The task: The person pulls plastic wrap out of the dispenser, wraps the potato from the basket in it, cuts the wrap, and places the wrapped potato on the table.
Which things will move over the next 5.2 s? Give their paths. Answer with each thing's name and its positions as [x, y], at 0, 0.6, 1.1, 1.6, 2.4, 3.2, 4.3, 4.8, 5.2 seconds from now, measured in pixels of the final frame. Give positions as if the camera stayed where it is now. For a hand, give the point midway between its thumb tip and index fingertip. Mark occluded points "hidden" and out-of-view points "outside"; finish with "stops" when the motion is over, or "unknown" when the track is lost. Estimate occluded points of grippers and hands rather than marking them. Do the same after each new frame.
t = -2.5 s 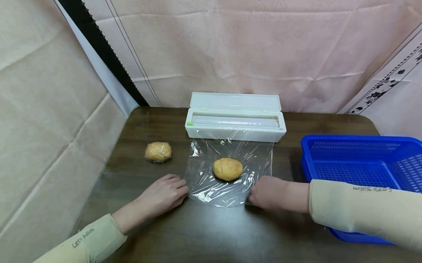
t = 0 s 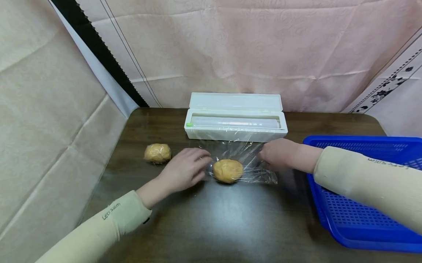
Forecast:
yellow potato: [228, 171] [230, 171] [229, 170] [230, 170] [228, 169] [228, 165] [229, 159] [230, 156] [230, 154]
clear plastic wrap sheet: [234, 162] [236, 163] [235, 163] [235, 162] [232, 159] [230, 156] [231, 154] stops
left hand: [207, 165] [221, 175] [221, 171] [223, 172] [224, 170] [224, 167] [226, 159] [226, 155] [227, 154]
right hand: [266, 163] [256, 173] [244, 189] [230, 193] [231, 172] [231, 166] [232, 160] [232, 157] [233, 155]

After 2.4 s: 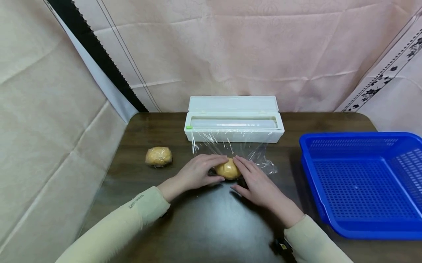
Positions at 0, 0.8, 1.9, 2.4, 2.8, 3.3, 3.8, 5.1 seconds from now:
yellow potato: [228, 169] [228, 165] [229, 160] [230, 157] [230, 154] [231, 152] [230, 149] [231, 148]
clear plastic wrap sheet: [232, 159] [231, 157] [231, 154] [231, 152] [230, 151] [231, 150] [231, 148] [231, 146]
left hand: [225, 170] [225, 167] [226, 160] [226, 156] [227, 154] [227, 151] [228, 148] [229, 147]
right hand: [232, 172] [231, 166] [232, 160] [232, 157] [233, 155] [237, 150] [233, 147] [231, 147]

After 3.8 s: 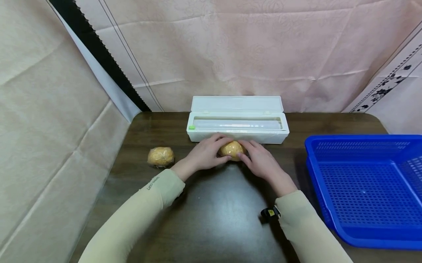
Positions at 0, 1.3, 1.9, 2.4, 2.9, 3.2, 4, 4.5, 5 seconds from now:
yellow potato: [233, 150] [234, 149] [233, 149] [231, 150] [230, 152] [230, 153] [230, 153] [229, 153] [223, 151]
clear plastic wrap sheet: [233, 149] [234, 148] [233, 147] [230, 149] [227, 150] [227, 151] [228, 151] [225, 151] [211, 147]
left hand: [230, 149] [231, 148] [231, 148] [219, 147] [202, 137] [195, 132] [194, 129] stops
right hand: [236, 148] [234, 148] [234, 147] [236, 148] [236, 148] [235, 149] [236, 150] [230, 145] [213, 131]

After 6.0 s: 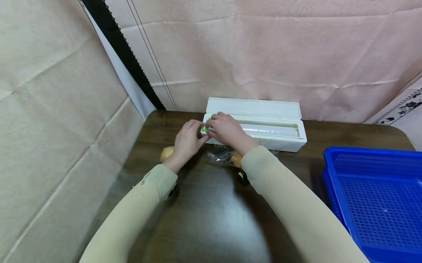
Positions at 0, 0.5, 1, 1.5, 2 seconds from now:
green slide cutter: [204, 129] [205, 129] [209, 129] [213, 130] [226, 131]
right hand: [205, 129] [206, 127] [210, 127] [214, 129] [229, 129]

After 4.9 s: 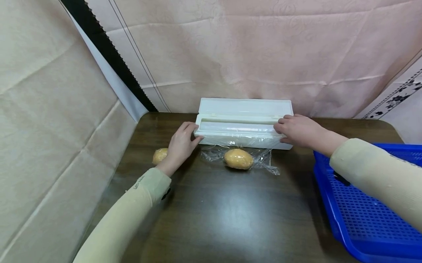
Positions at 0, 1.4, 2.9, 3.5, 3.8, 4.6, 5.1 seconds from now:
yellow potato: [239, 159] [239, 159] [239, 167] [240, 173] stops
clear plastic wrap sheet: [239, 156] [239, 154] [239, 166] [239, 171] stops
left hand: [199, 133] [202, 134] [197, 165] [199, 181] [200, 182] [234, 173] [233, 173]
right hand: [280, 138] [284, 137] [283, 166] [279, 173] [278, 175] [249, 172] [247, 172]

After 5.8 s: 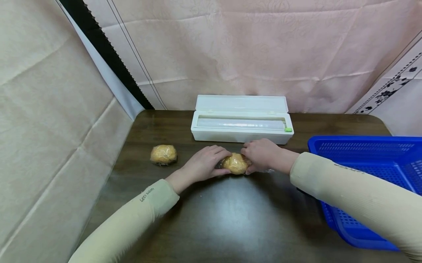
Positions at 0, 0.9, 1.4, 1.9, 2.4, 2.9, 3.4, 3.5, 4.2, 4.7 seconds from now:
yellow potato: [235, 164] [235, 162] [229, 158] [222, 153] [223, 152] [225, 154] [233, 156] [234, 156] [235, 157] [238, 156]
clear plastic wrap sheet: [236, 164] [236, 162] [232, 157] [224, 154] [225, 152] [226, 154] [233, 156] [234, 156] [237, 157] [239, 156]
left hand: [229, 164] [232, 161] [226, 158] [221, 157] [221, 155] [222, 155] [229, 156] [230, 157] [231, 158] [235, 157]
right hand: [245, 166] [246, 163] [239, 150] [223, 141] [233, 133] [236, 143] [244, 146] [244, 146] [252, 145] [256, 144]

